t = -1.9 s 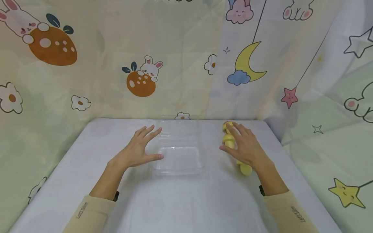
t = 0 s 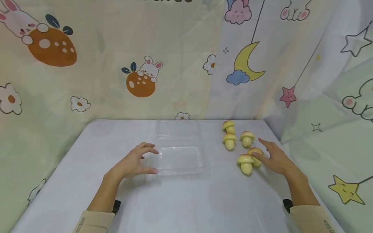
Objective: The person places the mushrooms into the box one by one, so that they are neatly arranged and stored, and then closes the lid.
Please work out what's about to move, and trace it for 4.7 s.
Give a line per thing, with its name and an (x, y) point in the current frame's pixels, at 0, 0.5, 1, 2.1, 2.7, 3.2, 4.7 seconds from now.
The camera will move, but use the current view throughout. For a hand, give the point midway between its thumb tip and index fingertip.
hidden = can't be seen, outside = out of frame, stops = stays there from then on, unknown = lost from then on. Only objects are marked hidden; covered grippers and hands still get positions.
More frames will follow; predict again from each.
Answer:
yellow toy mushroom with reddish cap: (255, 157) (255, 157) (256, 155) (255, 140) (238, 135) (227, 134) (195, 134)
right hand: (259, 147) (259, 149) (257, 151) (259, 137) (243, 132) (231, 131) (197, 131)

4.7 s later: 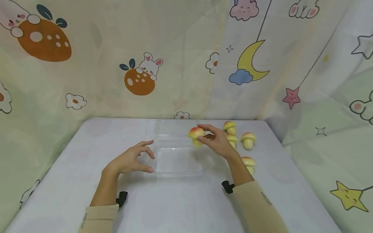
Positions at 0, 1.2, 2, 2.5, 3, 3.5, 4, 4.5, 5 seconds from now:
yellow toy mushroom with reddish cap: (197, 136) (172, 144) (165, 150) stops
right hand: (199, 133) (172, 143) (164, 148) (164, 148) (168, 144) (182, 143) (208, 143) (228, 144) (238, 148)

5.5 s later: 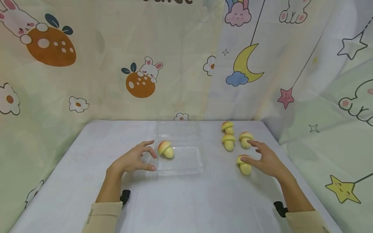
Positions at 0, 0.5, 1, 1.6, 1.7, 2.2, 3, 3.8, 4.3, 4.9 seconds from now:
yellow toy mushroom with reddish cap: (245, 164) (245, 164) (245, 164) (245, 164) (244, 165) (243, 163) (234, 151) (217, 144) (205, 144) (191, 146)
right hand: (248, 151) (250, 155) (249, 158) (244, 161) (244, 161) (243, 160) (235, 148) (217, 141) (205, 142) (191, 144)

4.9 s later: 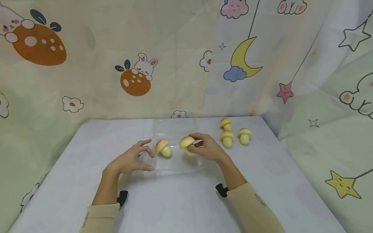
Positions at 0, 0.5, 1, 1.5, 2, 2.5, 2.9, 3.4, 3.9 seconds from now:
yellow toy mushroom with reddish cap: (188, 146) (180, 146) (174, 152) (172, 155) (171, 156) (168, 160) (167, 161) (171, 161) (172, 162)
right hand: (188, 143) (180, 144) (173, 151) (172, 153) (171, 154) (168, 159) (168, 160) (173, 159) (178, 154)

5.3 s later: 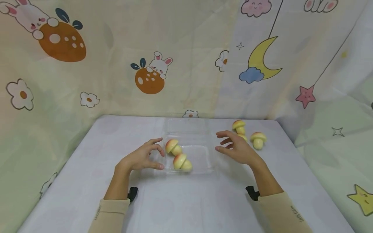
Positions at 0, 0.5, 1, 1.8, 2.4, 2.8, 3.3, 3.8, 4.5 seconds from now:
yellow toy mushroom with reddish cap: (242, 139) (242, 139) (242, 139) (242, 139) (239, 142) (238, 144) (237, 144) (232, 138) (220, 134)
right hand: (217, 143) (227, 139) (240, 137) (241, 138) (239, 139) (236, 141) (237, 142) (231, 136) (221, 131)

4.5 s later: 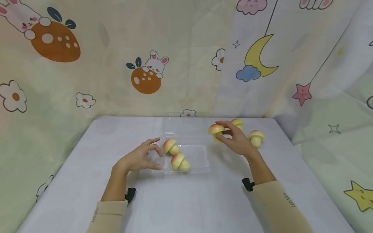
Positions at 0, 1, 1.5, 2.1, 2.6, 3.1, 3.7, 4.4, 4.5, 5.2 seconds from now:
yellow toy mushroom with reddish cap: (217, 133) (205, 136) (198, 137) (191, 140) (188, 143) (188, 144) (188, 147) stops
right hand: (218, 130) (205, 133) (197, 135) (190, 138) (188, 141) (187, 142) (187, 146) (188, 140) (190, 139) (196, 139)

